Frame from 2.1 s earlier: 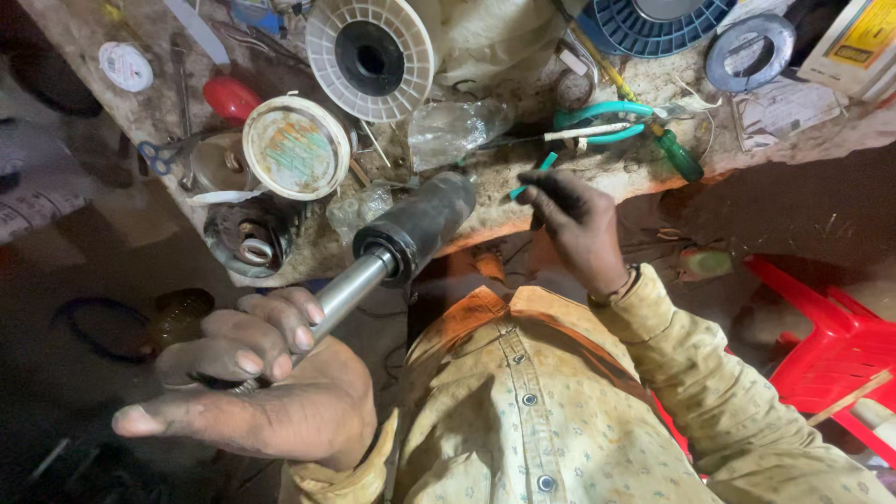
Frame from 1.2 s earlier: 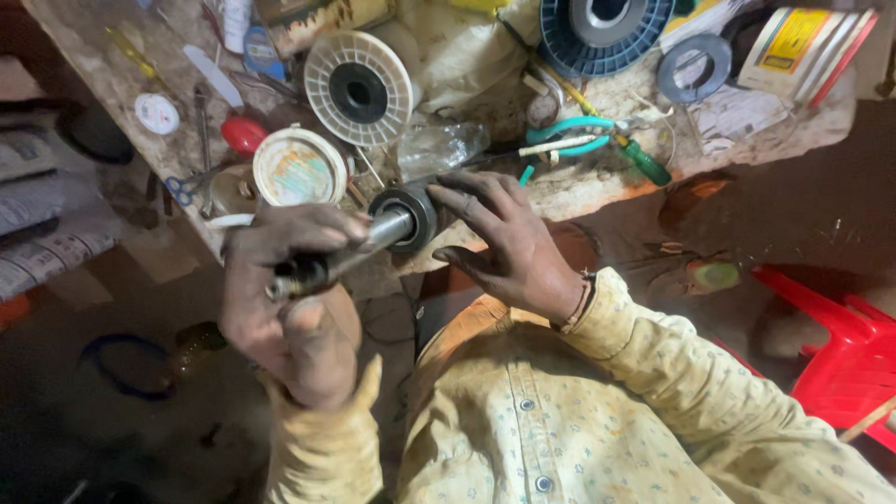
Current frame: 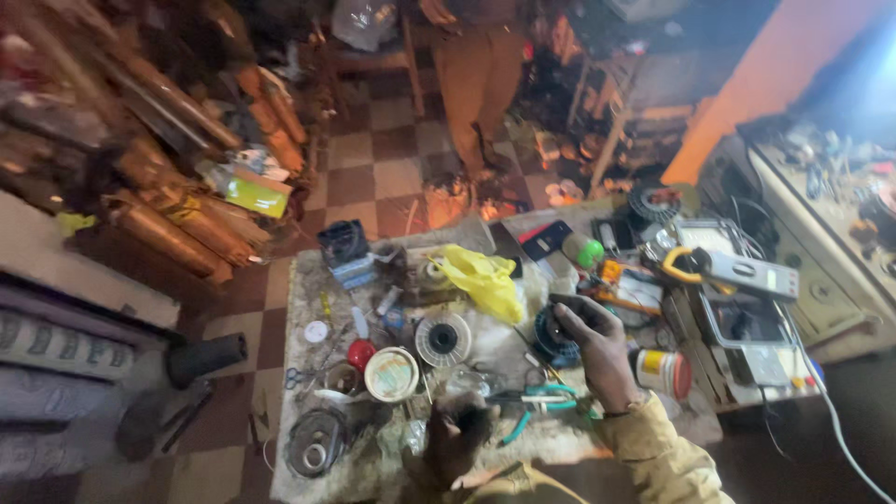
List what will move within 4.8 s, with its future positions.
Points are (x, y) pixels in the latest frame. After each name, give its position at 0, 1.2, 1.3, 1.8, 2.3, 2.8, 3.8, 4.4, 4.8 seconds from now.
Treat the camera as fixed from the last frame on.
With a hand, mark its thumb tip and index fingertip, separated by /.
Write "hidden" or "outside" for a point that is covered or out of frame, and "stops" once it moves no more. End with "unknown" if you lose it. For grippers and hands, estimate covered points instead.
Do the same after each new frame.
motor rotor with steel shaft: (469, 410) hidden hidden hidden (465, 430) hidden hidden hidden (456, 417)
right hand: (561, 311)/(551, 302) (546, 259)/(531, 256) (546, 263)/(532, 259) (531, 264)/(516, 262) (526, 281)/(512, 276) (486, 299)/(469, 298) (297, 336)/(270, 354) (362, 327)/(333, 335) (445, 304)/(414, 306)

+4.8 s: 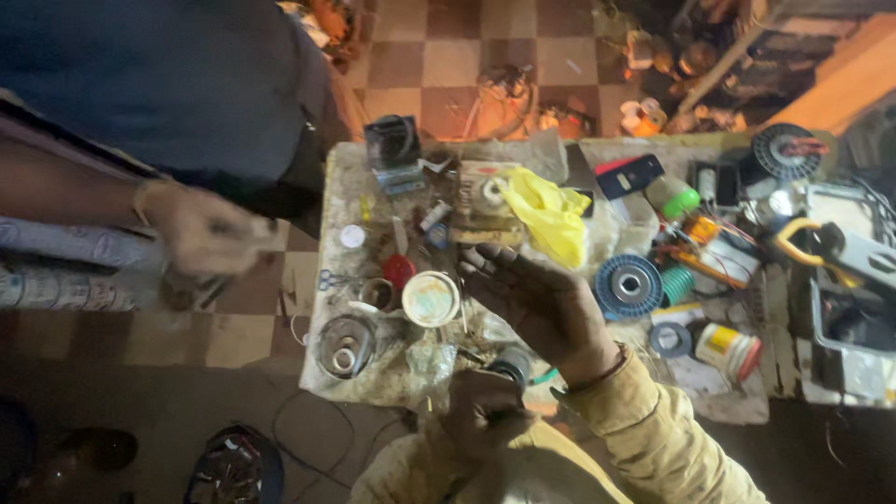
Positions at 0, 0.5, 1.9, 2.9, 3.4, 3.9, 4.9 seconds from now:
motor rotor with steel shaft: (507, 371) (514, 361) (506, 352) (536, 350) (547, 353) (559, 355) (557, 354)
left hand: (534, 413)/(505, 405) (537, 391)/(508, 401) (438, 332)/(441, 367) (479, 359)/(481, 381) (505, 360)/(498, 388) (519, 351)/(510, 383) (508, 350)/(500, 373)
right hand: (527, 259)/(485, 250) (582, 311)/(565, 286) (542, 367)/(535, 361) (513, 383)/(518, 366) (520, 384)/(528, 368) (524, 389)/(531, 367) (534, 401)/(534, 374)

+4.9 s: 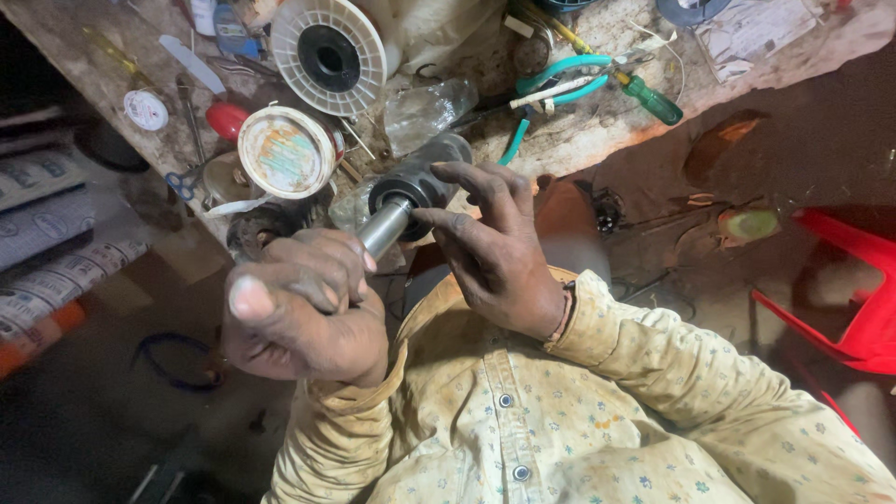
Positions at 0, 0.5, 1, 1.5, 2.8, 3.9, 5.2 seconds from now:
motor rotor with steel shaft: (399, 203) (398, 211) (375, 220) (365, 220) (450, 128) hidden (433, 166)
left hand: (254, 304)/(318, 293) (252, 363)/(319, 331) (285, 359)/(344, 325) (285, 350)/(346, 322) (470, 179)/(451, 163) (380, 176)/(372, 174) (378, 211)/(406, 222)
right hand: (445, 237)/(419, 212) (424, 243)/(415, 213) (417, 227)/(393, 196) (432, 239)/(399, 200) (510, 169)/(493, 167) (410, 184)/(411, 129) (460, 196)/(452, 169)

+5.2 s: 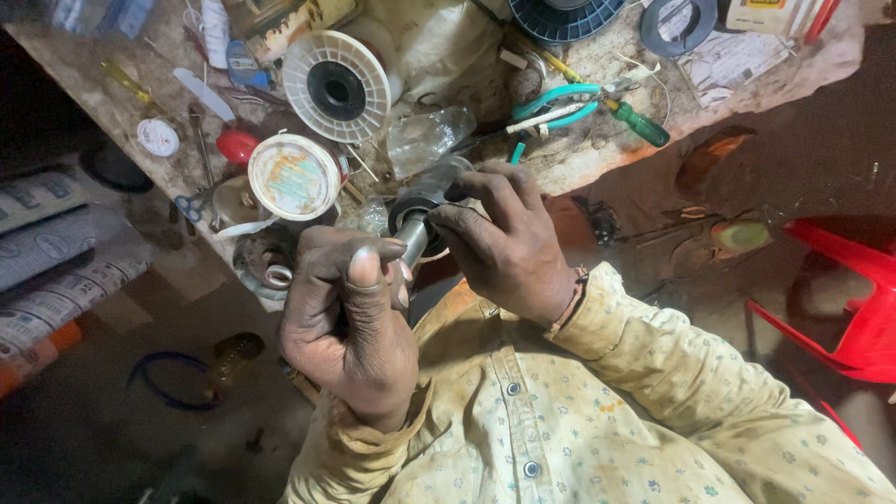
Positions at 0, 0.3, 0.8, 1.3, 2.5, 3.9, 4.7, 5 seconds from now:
motor rotor with steel shaft: (417, 214) (417, 221) (422, 222) (434, 219) (432, 222) (453, 221) (460, 187) (460, 194)
thick metal disc with centre hole: hidden hidden hidden hidden hidden (409, 300) (403, 261) (413, 253)
left hand: (366, 258)/(393, 264) (371, 259)/(392, 265) (380, 259)/(401, 263) (388, 261)/(403, 260) (374, 303)/(413, 251) (480, 215)/(434, 177) (510, 221)/(475, 160) (513, 235)/(438, 140)
right hand: (448, 230)/(439, 207) (456, 247)/(438, 213) (460, 240)/(435, 215) (475, 247)/(452, 215) (521, 216)/(502, 205) (438, 334)/(445, 205) (440, 309)/(409, 157) (444, 309)/(420, 148)

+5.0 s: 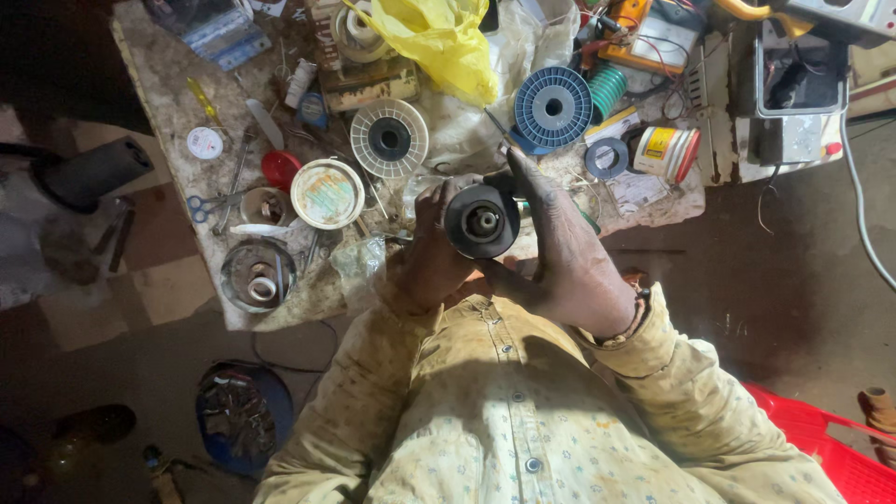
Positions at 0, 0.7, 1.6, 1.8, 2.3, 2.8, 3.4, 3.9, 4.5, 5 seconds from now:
motor rotor with steel shaft: (484, 221) (472, 213) (463, 229) (457, 233) (456, 231) (443, 236) (397, 240) stops
thick metal disc with centre hole: (482, 221) (465, 216) (462, 229) (460, 229) (460, 228) (453, 230) (390, 238) (383, 243) (387, 243) (393, 242)
left hand: (515, 255)/(478, 183) (491, 216)/(484, 188) (473, 264)/(446, 196) (469, 263)/(446, 201) (469, 266)/(447, 198) (461, 262)/(440, 200) (415, 268)/(375, 221) (407, 271)/(366, 221) (412, 270)/(369, 221) (417, 269)/(376, 222)
right hand: (480, 277)/(518, 150) (463, 253)/(496, 158) (448, 282)/(503, 185) (458, 280)/(502, 186) (456, 278)/(511, 184) (454, 272)/(460, 198) (410, 273)/(419, 204) stops

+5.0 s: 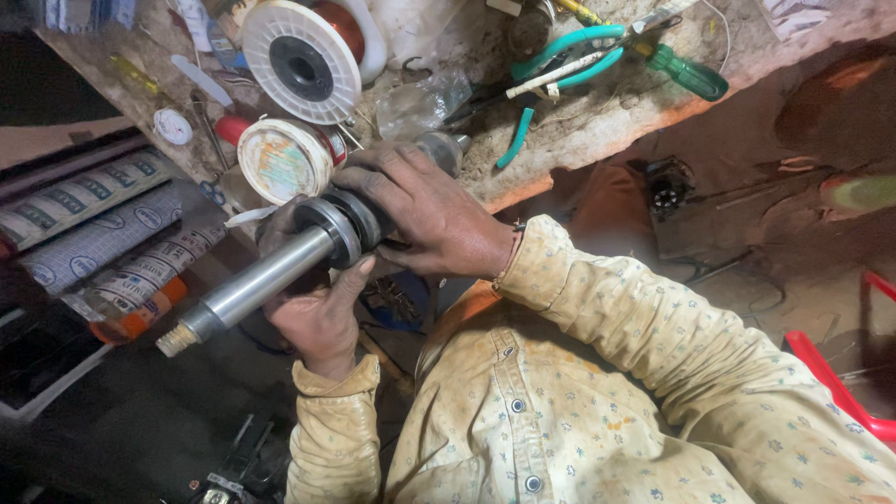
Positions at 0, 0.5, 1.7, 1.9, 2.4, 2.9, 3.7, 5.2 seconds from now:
motor rotor with steel shaft: (339, 231) (338, 230) (413, 218) (423, 217) (429, 215) (430, 210) (421, 198) (414, 209)
thick metal disc with centre hole: (329, 232) (329, 232) (393, 213) (391, 218) (391, 218) (391, 213) (407, 197) (397, 210)
left hand: (373, 258)/(298, 211) (374, 258)/(301, 213) (431, 241)/(344, 183) (423, 249)/(367, 215) (416, 246)/(337, 195) (413, 242)/(341, 193) (451, 229)/(354, 170) (436, 240)/(348, 197)
right hand: (376, 256)/(338, 169) (375, 258)/(336, 169) (430, 249)/(404, 151) (430, 250)/(408, 150) (430, 246)/(412, 155) (429, 246)/(410, 150) (422, 174)/(404, 135) (426, 189)/(401, 147)

